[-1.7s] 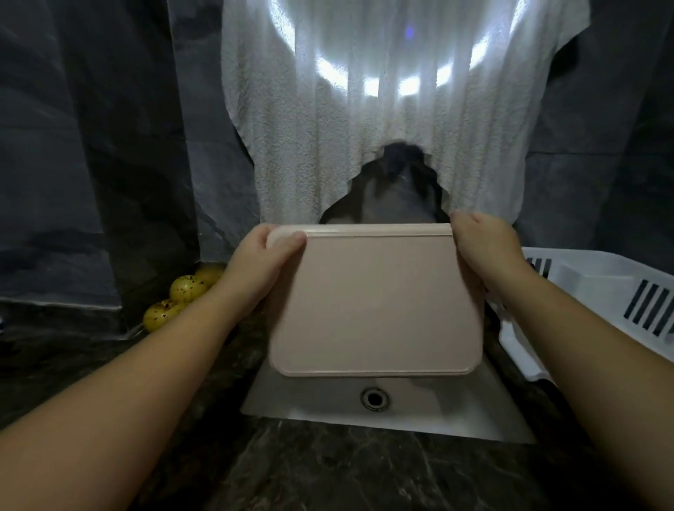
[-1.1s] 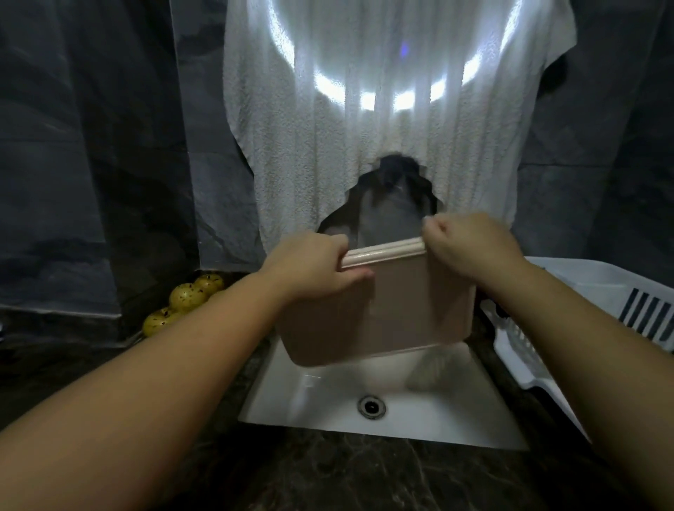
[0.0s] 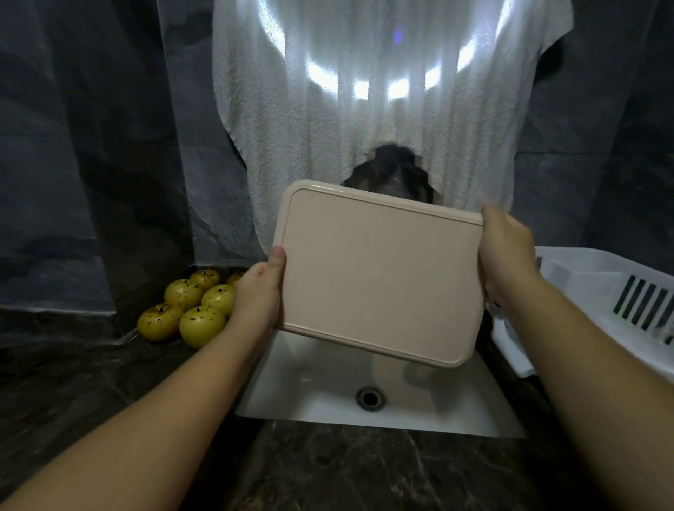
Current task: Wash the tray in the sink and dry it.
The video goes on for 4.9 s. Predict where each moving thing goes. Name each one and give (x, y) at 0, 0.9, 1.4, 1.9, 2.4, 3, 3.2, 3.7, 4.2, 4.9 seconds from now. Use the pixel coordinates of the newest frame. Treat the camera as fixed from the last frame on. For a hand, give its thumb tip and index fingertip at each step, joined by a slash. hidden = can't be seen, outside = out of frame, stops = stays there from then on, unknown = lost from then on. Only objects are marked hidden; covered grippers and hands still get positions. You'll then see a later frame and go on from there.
pale pink rectangular tray: (379, 274) (376, 255) (361, 238) (395, 260) (376, 338) (382, 328) (410, 342) (369, 358) (373, 357) (380, 352)
left hand: (279, 242)/(288, 274) (276, 254)/(306, 247) (273, 248)/(308, 237) (303, 276)/(325, 290) (291, 302)/(301, 316) (289, 278)/(299, 293) (320, 276)/(328, 290) (285, 324)/(293, 339) (298, 323)/(301, 333) (305, 318)/(308, 327)
right hand: (491, 205)/(471, 228) (484, 275)/(447, 285) (473, 266)/(436, 277) (528, 232)/(490, 242) (455, 308)/(442, 287) (417, 254)/(436, 267) (357, 251)/(385, 259) (399, 291)/(397, 284) (381, 269)/(378, 262) (379, 268)/(375, 257)

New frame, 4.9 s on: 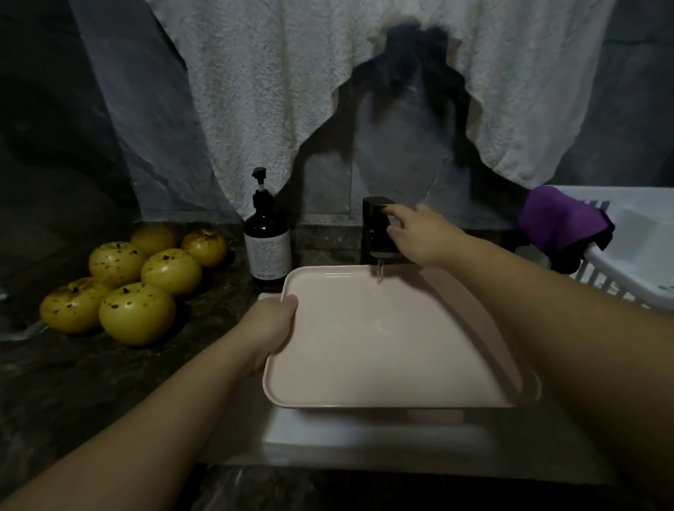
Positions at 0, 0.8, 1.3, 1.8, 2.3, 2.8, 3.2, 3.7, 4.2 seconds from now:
pale pink rectangular tray: (390, 333) (383, 346) (376, 356) (376, 357) (374, 348) (377, 351) (392, 353) (403, 346) (401, 344)
left hand: (289, 292)/(294, 302) (288, 300)/(292, 311) (288, 302)/(291, 313) (289, 302)/(292, 313) (284, 298)/(288, 310) (281, 312)/(286, 320) (290, 352)/(296, 353) (301, 346)/(302, 354) (298, 322)/(293, 340)
right hand: (389, 221)/(382, 205) (378, 271)/(366, 272) (354, 251)/(363, 276) (351, 268)/(348, 270) (387, 286)/(383, 277) (476, 335)/(458, 336) (474, 308)/(470, 304) (482, 296)/(474, 298) (486, 312)/(473, 306)

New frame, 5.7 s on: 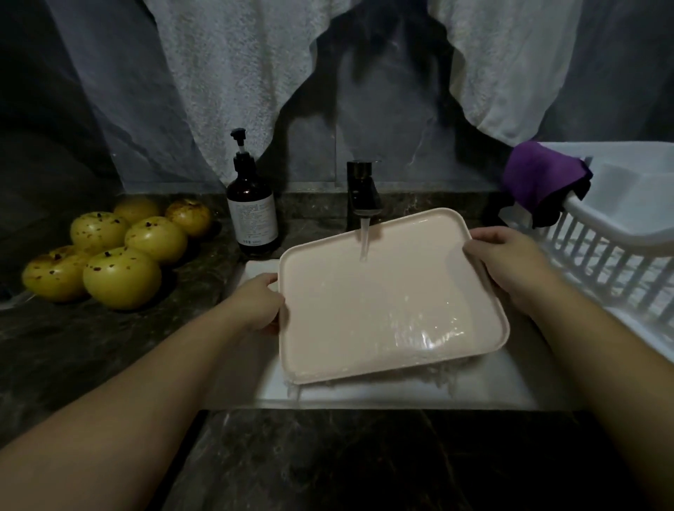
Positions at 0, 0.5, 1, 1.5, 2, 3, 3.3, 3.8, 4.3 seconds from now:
pale pink rectangular tray: (385, 296) (377, 300) (348, 311) (344, 317) (355, 301) (365, 288) (370, 293) (372, 293) (370, 304)
left hand: (277, 303)/(281, 279) (269, 305)/(276, 308) (242, 292)/(250, 284) (248, 292)/(262, 264) (252, 302)/(256, 265) (275, 294)/(278, 322) (270, 263)/(286, 298) (274, 242)/(263, 270) (289, 246)/(270, 271)
right hand: (464, 244)/(462, 238) (460, 272)/(452, 263) (447, 315)/(435, 310) (435, 337)/(424, 326) (451, 304)/(442, 279) (454, 279)/(450, 254) (451, 289)/(452, 278) (452, 290)/(451, 293) (448, 296)/(456, 282)

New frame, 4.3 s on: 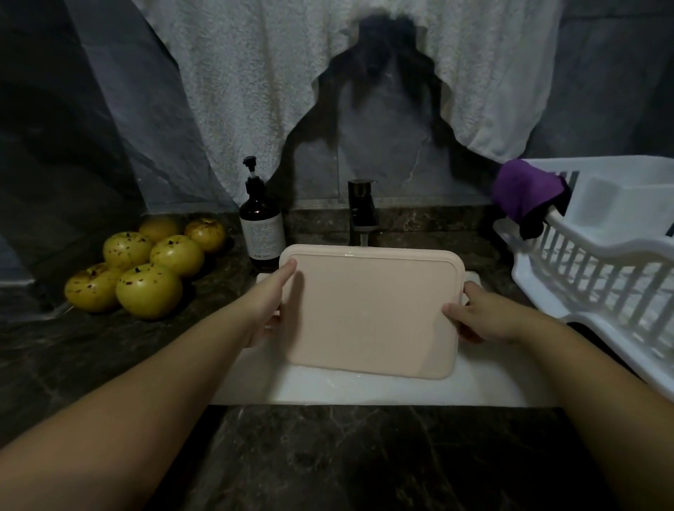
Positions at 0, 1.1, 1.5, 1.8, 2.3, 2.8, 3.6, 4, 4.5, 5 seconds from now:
pale pink rectangular tray: (371, 312) (386, 308) (420, 308) (431, 310) (434, 315) (389, 317) (342, 322) (329, 323) (353, 315) (406, 301)
left hand: (295, 260)/(279, 283) (300, 265)/(292, 286) (336, 257)/(328, 275) (344, 257)/(342, 269) (342, 258)/(340, 264) (302, 259)/(295, 276) (274, 284)/(243, 277) (267, 293)/(227, 280) (277, 292)/(255, 281) (328, 291)/(329, 285)
right hand: (443, 304)/(452, 291) (463, 273)/(470, 278) (514, 277)/(518, 284) (527, 276)/(531, 275) (536, 291)/(543, 283) (479, 287)/(481, 288) (425, 280)/(415, 282) (412, 283)/(408, 285) (435, 265)/(429, 262) (482, 249)/(475, 248)

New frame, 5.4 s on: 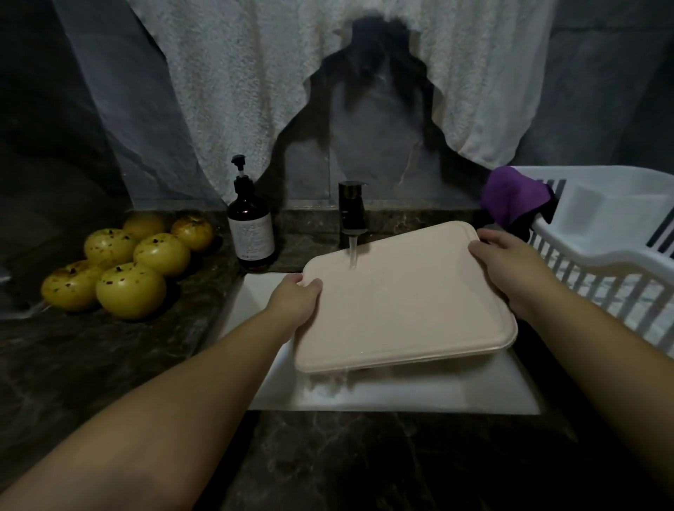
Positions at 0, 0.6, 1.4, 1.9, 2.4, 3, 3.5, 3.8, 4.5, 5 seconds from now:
pale pink rectangular tray: (398, 298) (366, 317) (357, 311) (363, 314) (365, 317) (357, 312) (364, 312) (361, 306) (380, 315) (367, 316)
left hand: (317, 277)/(301, 275) (307, 268)/(270, 273) (272, 265)/(275, 276) (272, 265)/(277, 274) (279, 263)/(285, 272) (270, 260)/(274, 270) (274, 264)/(284, 271) (269, 261)/(277, 270) (296, 291)/(302, 309) (289, 281)/(277, 275)
right hand: (472, 241)/(473, 228) (447, 280)/(446, 268) (373, 268)/(397, 247) (283, 318)/(284, 276) (354, 263)/(385, 245) (376, 302)/(377, 263) (281, 294)/(288, 263) (340, 338)/(325, 298) (443, 267)/(444, 239) (438, 286)/(439, 272)

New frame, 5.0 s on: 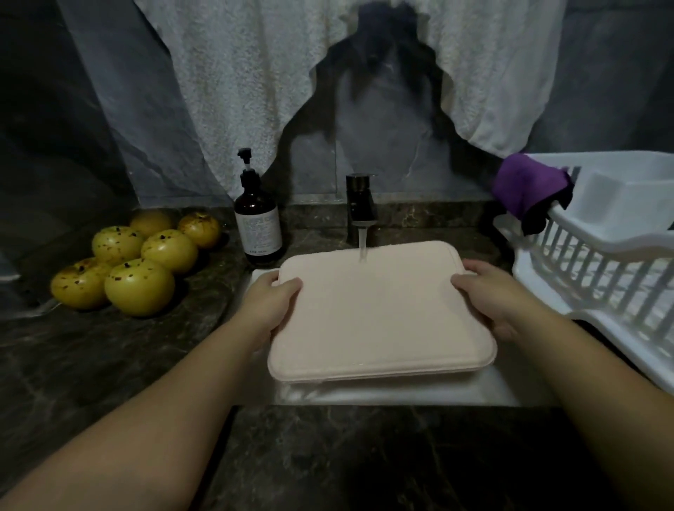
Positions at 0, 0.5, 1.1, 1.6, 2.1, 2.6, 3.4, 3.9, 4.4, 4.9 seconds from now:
pale pink rectangular tray: (377, 310) (358, 319) (371, 305) (388, 293) (399, 289) (371, 298) (352, 310) (350, 321) (360, 317) (357, 310)
left hand: (297, 275)/(285, 270) (282, 272)/(273, 270) (251, 327)/(266, 313) (294, 351)/(305, 330) (318, 345)/(323, 339) (286, 320)/(289, 312) (266, 274)/(276, 280) (266, 289)/(266, 301) (275, 289)/(279, 301) (266, 295)/(267, 309)
right hand: (450, 278)/(450, 264) (453, 302)/(442, 300) (484, 284)/(473, 286) (472, 228)/(473, 208) (478, 242)/(479, 211) (443, 293)/(442, 278) (444, 319)/(439, 321) (389, 220)/(385, 195) (342, 197)/(351, 186) (454, 289)/(456, 295)

